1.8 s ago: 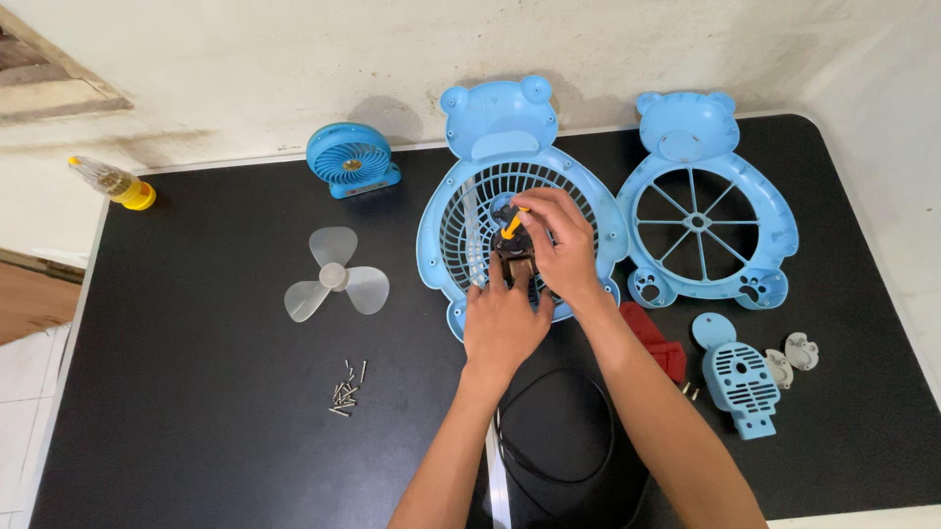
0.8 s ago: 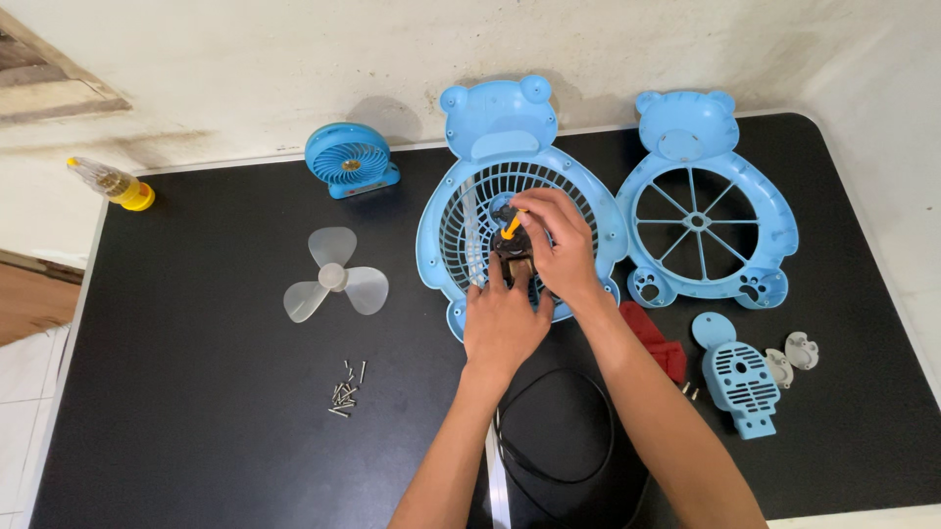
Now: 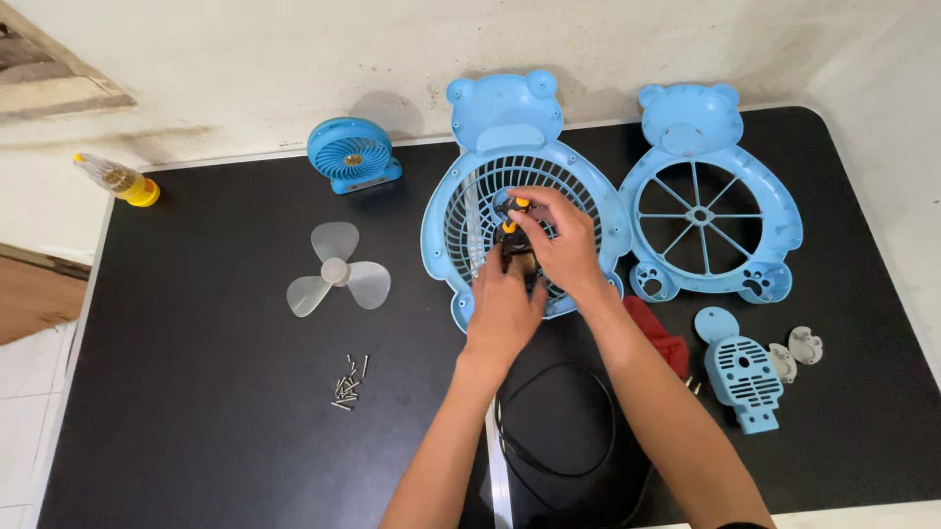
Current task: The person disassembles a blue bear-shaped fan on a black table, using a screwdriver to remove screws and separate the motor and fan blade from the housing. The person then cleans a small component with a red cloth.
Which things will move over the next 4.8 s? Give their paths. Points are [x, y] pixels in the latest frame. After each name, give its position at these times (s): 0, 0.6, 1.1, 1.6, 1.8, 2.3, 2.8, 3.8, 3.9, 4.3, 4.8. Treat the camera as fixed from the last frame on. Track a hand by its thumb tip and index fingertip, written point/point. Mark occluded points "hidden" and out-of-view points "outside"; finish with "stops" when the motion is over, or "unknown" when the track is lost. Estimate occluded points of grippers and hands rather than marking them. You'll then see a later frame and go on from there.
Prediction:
yellow and black screwdriver: [515, 216] [517, 215] [519, 213] [514, 217] [510, 220] [511, 219] [510, 219] [559, 238] [557, 239] [555, 233] [529, 236]
left hand: [541, 287]/[521, 258] [493, 260]/[499, 224] [497, 249]/[499, 226] [497, 250]/[501, 234] [496, 249]/[500, 232] [500, 247]/[499, 229] [501, 243]/[499, 234] [486, 247]/[491, 234] stops
right hand: [514, 215]/[516, 191] [515, 213]/[518, 188] [519, 211]/[522, 186] [513, 216]/[514, 191] [508, 221]/[510, 199] [510, 219]/[511, 198] [509, 219]/[511, 197] [556, 232]/[565, 210] [556, 235]/[565, 214] [554, 204]/[552, 194] [513, 245]/[519, 232]

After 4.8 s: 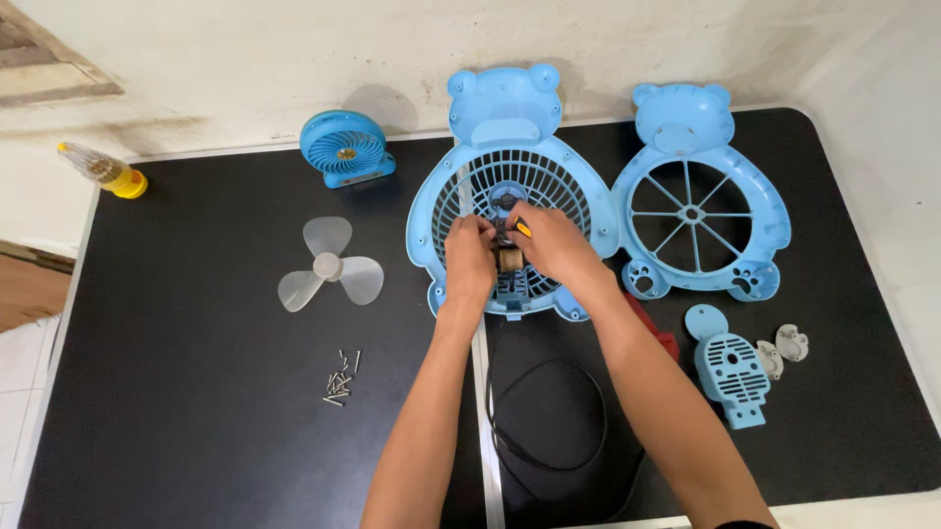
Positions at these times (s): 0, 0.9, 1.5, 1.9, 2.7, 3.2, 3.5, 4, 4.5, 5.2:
right hand: [508, 236]/[513, 224] [508, 239]/[512, 225] [508, 240]/[509, 227] [507, 243]/[506, 226] stops

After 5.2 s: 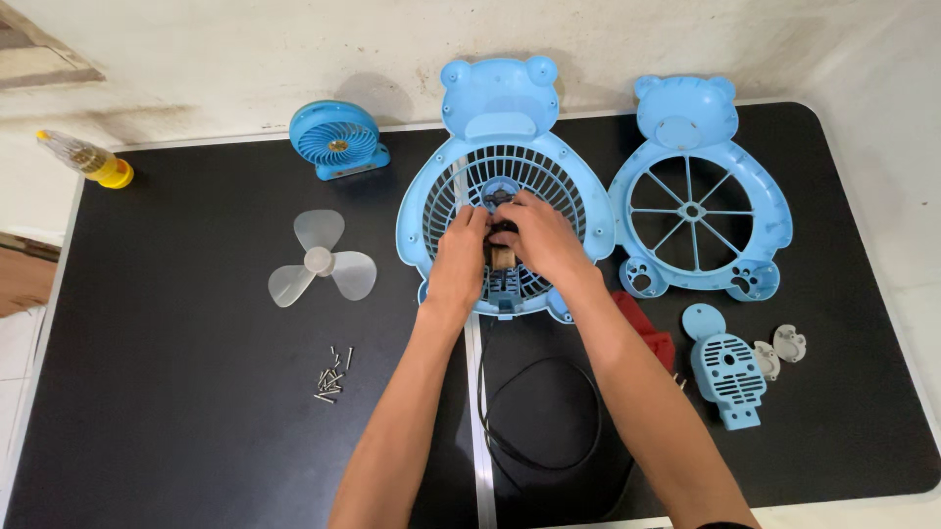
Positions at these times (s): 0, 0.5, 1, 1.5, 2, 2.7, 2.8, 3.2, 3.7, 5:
left hand: [482, 237]/[489, 223] [478, 231]/[484, 221] [482, 230]/[484, 224] [479, 233]/[484, 225] [476, 227]/[483, 207] [481, 225]/[475, 224] [482, 224]/[474, 226] [476, 232]/[483, 222] [482, 224]/[479, 222] [483, 210]/[487, 203]

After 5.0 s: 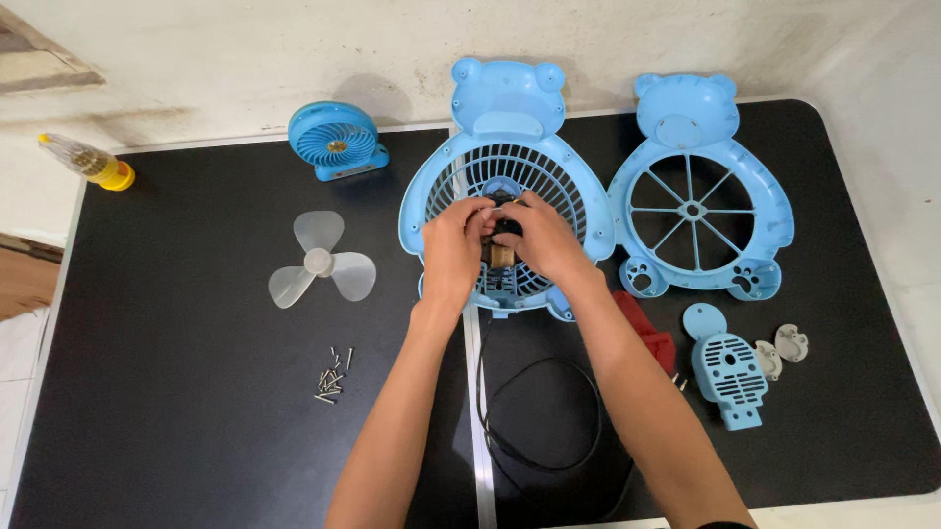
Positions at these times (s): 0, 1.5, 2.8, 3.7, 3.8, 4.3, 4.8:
yellow and black screwdriver: hidden [488, 295] [629, 301] [617, 311] [615, 312] hidden hidden
long silver screw: [490, 217] [344, 356] stops
left hand: [484, 209]/[489, 202] [336, 353]/[334, 347] [422, 314]/[418, 299] [526, 318]/[530, 305] [524, 313]/[526, 302] [512, 277]/[504, 251] [516, 286]/[509, 254]
right hand: [499, 241]/[494, 214] [471, 298]/[471, 272] [614, 284]/[621, 262] [603, 311]/[615, 295] [600, 312]/[611, 297] [576, 244]/[586, 222] [502, 245]/[499, 216]

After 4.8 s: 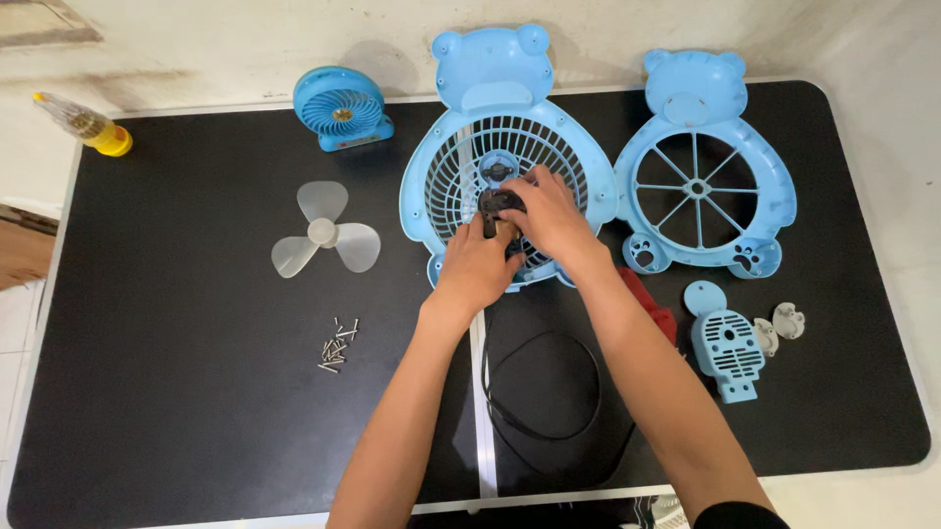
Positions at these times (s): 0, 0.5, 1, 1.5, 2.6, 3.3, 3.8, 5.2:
translucent three-blade propeller: [322, 232] [322, 232] [322, 232] [322, 232] [322, 232] [290, 236] [256, 243] [248, 243]
black motor bearing bracket: [501, 200] [500, 200] [509, 189] [493, 202] [379, 293] [381, 278] [380, 271] [373, 271]
left hand: [520, 260]/[514, 227] [519, 261]/[513, 226] [518, 261]/[508, 231] [494, 227]/[470, 203] [330, 263]/[322, 243] [298, 256]/[305, 221] [281, 247]/[275, 218] [471, 235]/[480, 198]
right hand: [506, 218]/[504, 188] [508, 212]/[505, 191] [508, 205]/[510, 180] [500, 222]/[500, 187] [387, 303]/[386, 283] [385, 287]/[390, 269] [384, 286]/[391, 262] [510, 248]/[504, 186]

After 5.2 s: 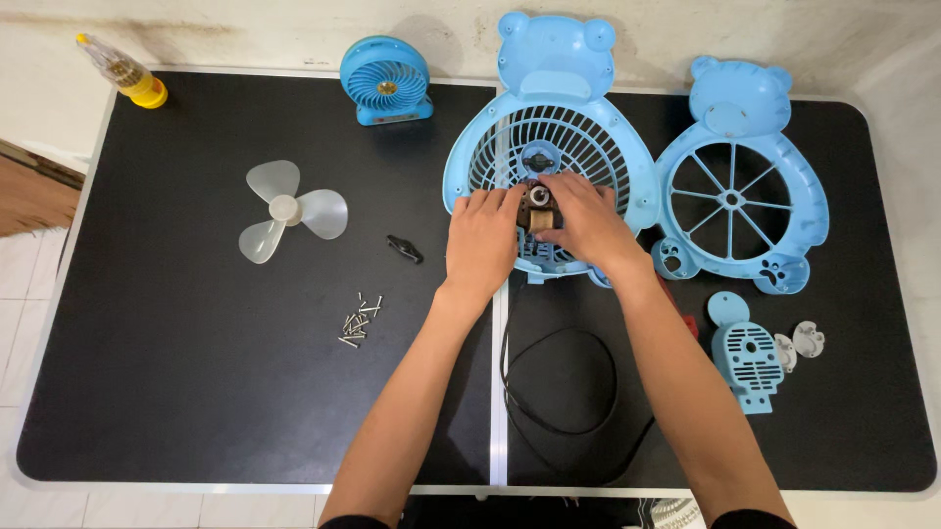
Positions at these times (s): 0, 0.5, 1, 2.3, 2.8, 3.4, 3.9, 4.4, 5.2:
motor stator with copper coil: [540, 210] [541, 213] [543, 216] [542, 236] [542, 247] stops
cylindrical metal rotor with shaft: [540, 195] [540, 195] [540, 195] [540, 195] [540, 195] [538, 197] [534, 195] [552, 180] [522, 190]
left hand: [507, 224]/[521, 187] [508, 224]/[521, 191] [514, 216]/[524, 169] [521, 237]/[529, 222] [525, 258]/[530, 239] [535, 236]/[528, 233] [512, 206]/[521, 190] [513, 206]/[519, 183] [530, 208]/[516, 173]
right hand: [542, 241]/[543, 178] [541, 242]/[539, 180] [541, 244]/[543, 178] [557, 245]/[557, 222] [560, 269]/[559, 247] [547, 197]/[553, 175] [536, 199]/[542, 189] [553, 179]/[557, 174] [543, 188]/[538, 177]

